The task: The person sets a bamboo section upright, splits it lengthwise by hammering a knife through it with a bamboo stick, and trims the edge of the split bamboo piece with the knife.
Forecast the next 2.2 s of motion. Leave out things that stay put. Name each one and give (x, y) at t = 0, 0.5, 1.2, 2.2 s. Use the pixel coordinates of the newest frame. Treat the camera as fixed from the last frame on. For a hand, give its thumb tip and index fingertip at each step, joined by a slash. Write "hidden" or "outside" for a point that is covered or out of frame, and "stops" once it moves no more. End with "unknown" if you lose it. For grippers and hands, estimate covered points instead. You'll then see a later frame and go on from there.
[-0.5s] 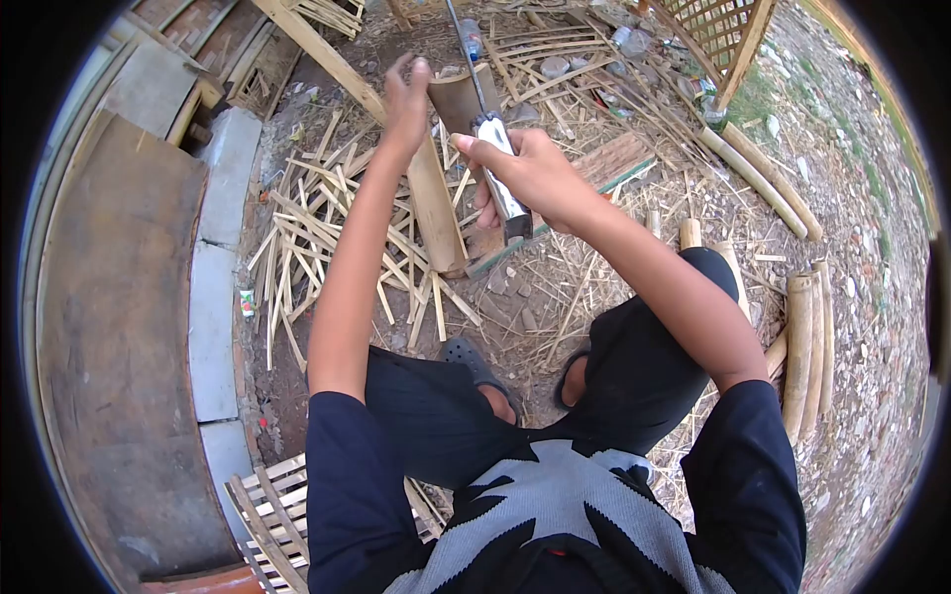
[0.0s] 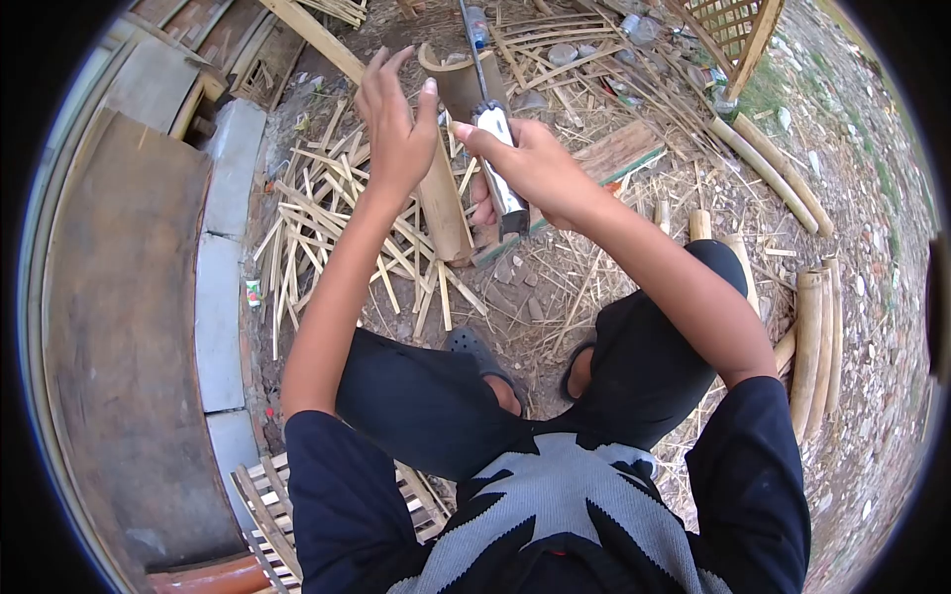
knife with white handle: (489, 113) (494, 92) (490, 97) (490, 99)
curved split bamboo piece: (461, 98) (477, 136) stops
left hand: (434, 84)/(409, 53) (453, 76)/(431, 67) (445, 81)/(425, 70) (436, 81)/(420, 74)
right hand: (460, 133)/(474, 162) (478, 116)/(501, 150) (475, 127)/(507, 159) (477, 128)/(507, 162)

